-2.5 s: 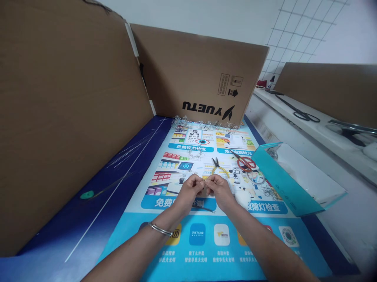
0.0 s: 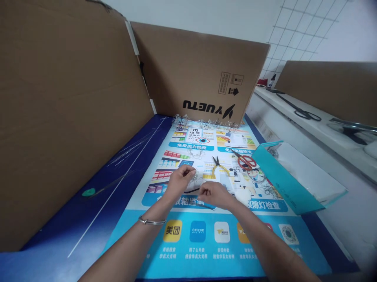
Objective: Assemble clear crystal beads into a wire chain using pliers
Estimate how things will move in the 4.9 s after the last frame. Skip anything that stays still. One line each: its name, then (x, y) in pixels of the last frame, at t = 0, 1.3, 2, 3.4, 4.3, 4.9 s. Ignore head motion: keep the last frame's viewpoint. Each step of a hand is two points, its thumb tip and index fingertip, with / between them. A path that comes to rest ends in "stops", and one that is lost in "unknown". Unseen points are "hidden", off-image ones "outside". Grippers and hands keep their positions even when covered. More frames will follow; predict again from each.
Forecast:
clear crystal bead and wire chain: (195, 174) (204, 181) stops
left hand: (194, 172)/(195, 173) (201, 182)/(206, 183) (201, 184)/(204, 185) (198, 183)/(198, 186) (199, 182)/(202, 185) (198, 182)/(204, 183)
right hand: (200, 197)/(203, 195) (205, 187)/(206, 188) (208, 183)/(207, 183) (209, 184)/(207, 187) (208, 183)/(206, 184) (208, 181)/(205, 181)

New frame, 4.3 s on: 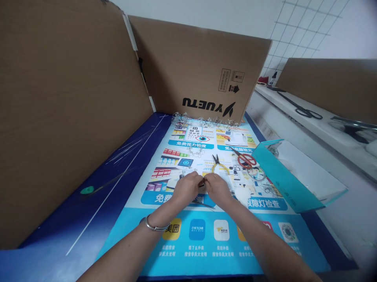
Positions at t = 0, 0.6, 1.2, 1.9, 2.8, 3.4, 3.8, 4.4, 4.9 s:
left hand: (199, 181)/(202, 183) (198, 181)/(204, 181) (202, 180)/(203, 181) (204, 179)/(204, 180) (205, 177)/(204, 179) (206, 180)/(206, 181) (206, 181)/(206, 182) (206, 184)/(206, 184) (198, 182)/(201, 182)
right hand: (208, 181)/(206, 182) (207, 179)/(205, 179) (208, 177)/(203, 176) (209, 175)/(201, 172) (208, 176)/(203, 176) (206, 177)/(201, 175) (206, 178)/(200, 176) (203, 178)/(199, 177) (201, 183)/(198, 178)

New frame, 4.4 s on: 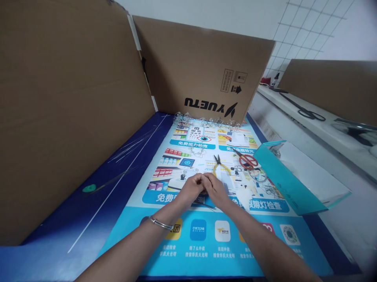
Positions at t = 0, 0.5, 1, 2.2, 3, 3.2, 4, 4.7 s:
left hand: (208, 185)/(208, 184) (200, 182)/(203, 183) (197, 181)/(201, 182) (178, 222)/(192, 210) (189, 208)/(192, 207) (199, 200)/(202, 199) (195, 207)/(198, 207) (193, 201)/(195, 202)
right hand: (206, 178)/(201, 177) (203, 183)/(200, 178) (203, 185)/(201, 178) (215, 171)/(212, 169) (212, 172)/(210, 170) (213, 173)/(210, 171) (212, 178)/(208, 177) (212, 207)/(213, 209)

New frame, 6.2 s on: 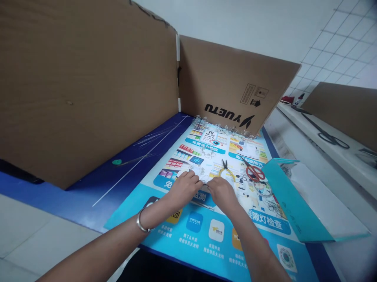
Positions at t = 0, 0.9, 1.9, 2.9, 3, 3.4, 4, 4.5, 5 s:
clear crystal bead and wire chain: (205, 184) (211, 178) (211, 180) (192, 177) (192, 176) (194, 173) (192, 171) (192, 168) (200, 175)
left hand: (199, 186)/(198, 187) (208, 181)/(208, 183) (210, 180)/(209, 180) (187, 179)/(190, 180) (186, 180)/(189, 181) (185, 178)/(191, 176) (187, 175)/(190, 173) (188, 168)/(192, 169) (197, 178)/(199, 180)
right hand: (211, 186)/(210, 189) (217, 184)/(214, 183) (214, 180)/(213, 180) (206, 205)/(207, 203) (208, 203)/(208, 205) (209, 204)/(207, 205) (210, 205)/(210, 208) (215, 204)/(214, 206) (216, 202)/(213, 205)

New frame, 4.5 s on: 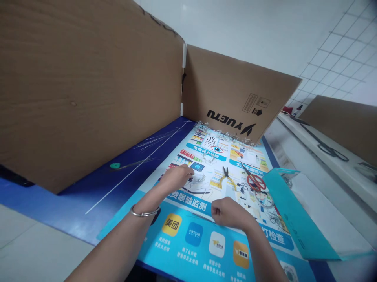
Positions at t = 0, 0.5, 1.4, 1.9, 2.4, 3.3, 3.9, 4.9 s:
clear crystal bead and wire chain: (194, 176) (203, 184) (212, 197) (213, 194) (213, 193) (212, 190) (213, 190) (209, 180)
left hand: (191, 176)/(194, 177) (199, 186)/(201, 189) (207, 198)/(210, 202) (209, 198)/(208, 200) (210, 195)/(209, 199) (208, 189)/(210, 192) (211, 192)/(210, 192) (208, 179)/(208, 178)
right hand: (218, 216)/(217, 219) (219, 214)/(216, 217) (218, 204)/(215, 206) (219, 199)/(217, 202) (219, 198)/(215, 198) (216, 191)/(214, 191) (217, 190)/(215, 189) (224, 188)/(232, 179)

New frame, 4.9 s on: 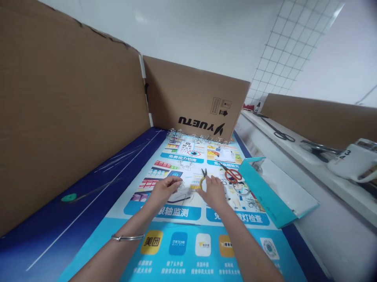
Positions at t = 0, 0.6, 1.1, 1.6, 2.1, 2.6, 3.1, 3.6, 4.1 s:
yellow-handled pliers: (205, 176) (204, 179) (208, 183) (206, 185) (206, 188) (205, 188) (202, 191) (192, 192) (189, 195)
clear crystal bead and wire chain: (183, 183) (179, 184) (175, 184) (182, 188) (184, 194) (186, 195) (185, 193) (176, 188) (175, 192)
left hand: (181, 182)/(182, 182) (178, 182)/(178, 184) (174, 181)/(174, 184) (181, 187)/(182, 189) (184, 190)/(185, 193) (185, 192)/(186, 194) (185, 190)/(184, 193) (171, 182)/(173, 186) (172, 186)/(172, 189)
right hand: (201, 187)/(207, 176) (195, 188)/(197, 181) (206, 192)/(205, 181) (205, 192)/(203, 186) (202, 193)/(208, 184) (208, 190)/(207, 189) (200, 192)/(205, 190) (192, 196)/(195, 192) (190, 198)/(192, 193)

